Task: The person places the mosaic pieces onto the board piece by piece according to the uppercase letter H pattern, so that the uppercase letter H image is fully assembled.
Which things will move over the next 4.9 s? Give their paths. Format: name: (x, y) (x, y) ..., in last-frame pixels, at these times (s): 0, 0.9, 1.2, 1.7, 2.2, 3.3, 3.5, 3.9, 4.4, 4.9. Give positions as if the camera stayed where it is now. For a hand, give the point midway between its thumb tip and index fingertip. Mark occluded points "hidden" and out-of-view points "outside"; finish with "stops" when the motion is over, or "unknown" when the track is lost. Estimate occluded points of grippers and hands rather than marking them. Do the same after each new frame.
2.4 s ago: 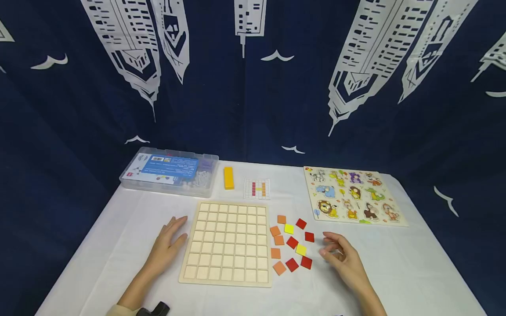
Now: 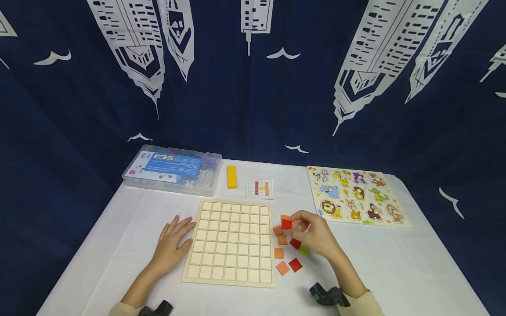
red square tile: (286, 225) (226, 212) (225, 214) stops
right hand: (294, 228) (233, 214) (233, 216) (232, 217) (240, 211) (325, 232) (324, 234) (323, 235) stops

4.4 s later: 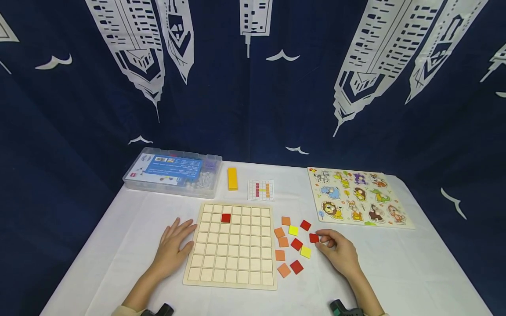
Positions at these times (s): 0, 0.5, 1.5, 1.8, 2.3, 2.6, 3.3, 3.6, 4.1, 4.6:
red square tile: (314, 238) (315, 238) (230, 220) (226, 225) stops
right hand: (323, 239) (323, 239) (238, 222) (233, 225) (232, 227) (232, 228) (267, 222) (299, 221) (315, 221) (314, 224)

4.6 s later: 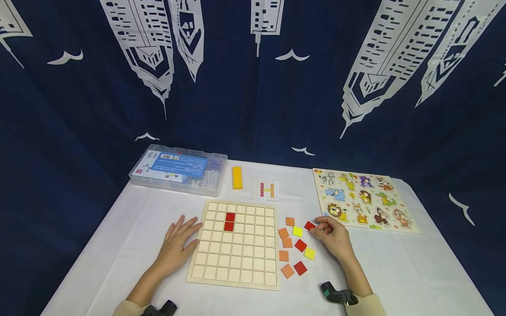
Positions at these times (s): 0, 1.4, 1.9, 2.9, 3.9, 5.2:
red square tile: (309, 226) (311, 224) (255, 223) (227, 236) stops
right hand: (319, 225) (317, 227) (263, 226) (235, 237) (309, 238) (307, 247)

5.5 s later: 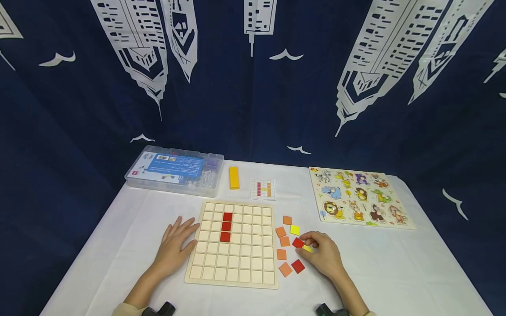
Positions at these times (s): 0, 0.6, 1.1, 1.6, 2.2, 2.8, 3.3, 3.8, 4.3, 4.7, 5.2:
red square tile: (298, 243) (298, 236) (240, 238) (224, 246) stops
right hand: (304, 245) (303, 240) (248, 240) (231, 248) (231, 248) (282, 247) (311, 261) (308, 266) (306, 268) (306, 268) (311, 265)

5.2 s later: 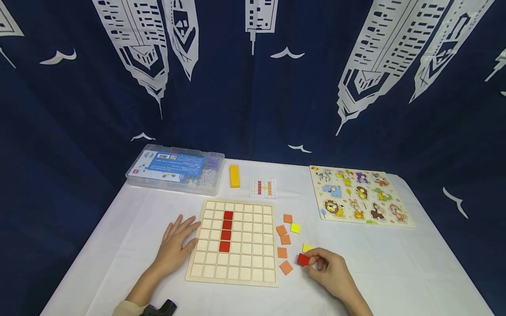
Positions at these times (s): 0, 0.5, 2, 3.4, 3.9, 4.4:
red square tile: (303, 260) (259, 248) (223, 257) stops
right hand: (312, 263) (268, 251) (235, 258) (314, 244) (315, 248) (314, 251)

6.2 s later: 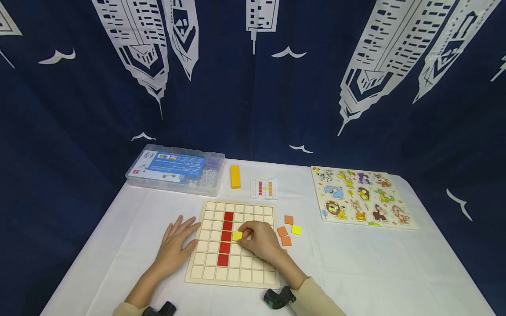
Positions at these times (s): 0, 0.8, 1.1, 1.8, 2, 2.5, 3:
right hand: (244, 237) (273, 232) (301, 225) (306, 227) (305, 229) stops

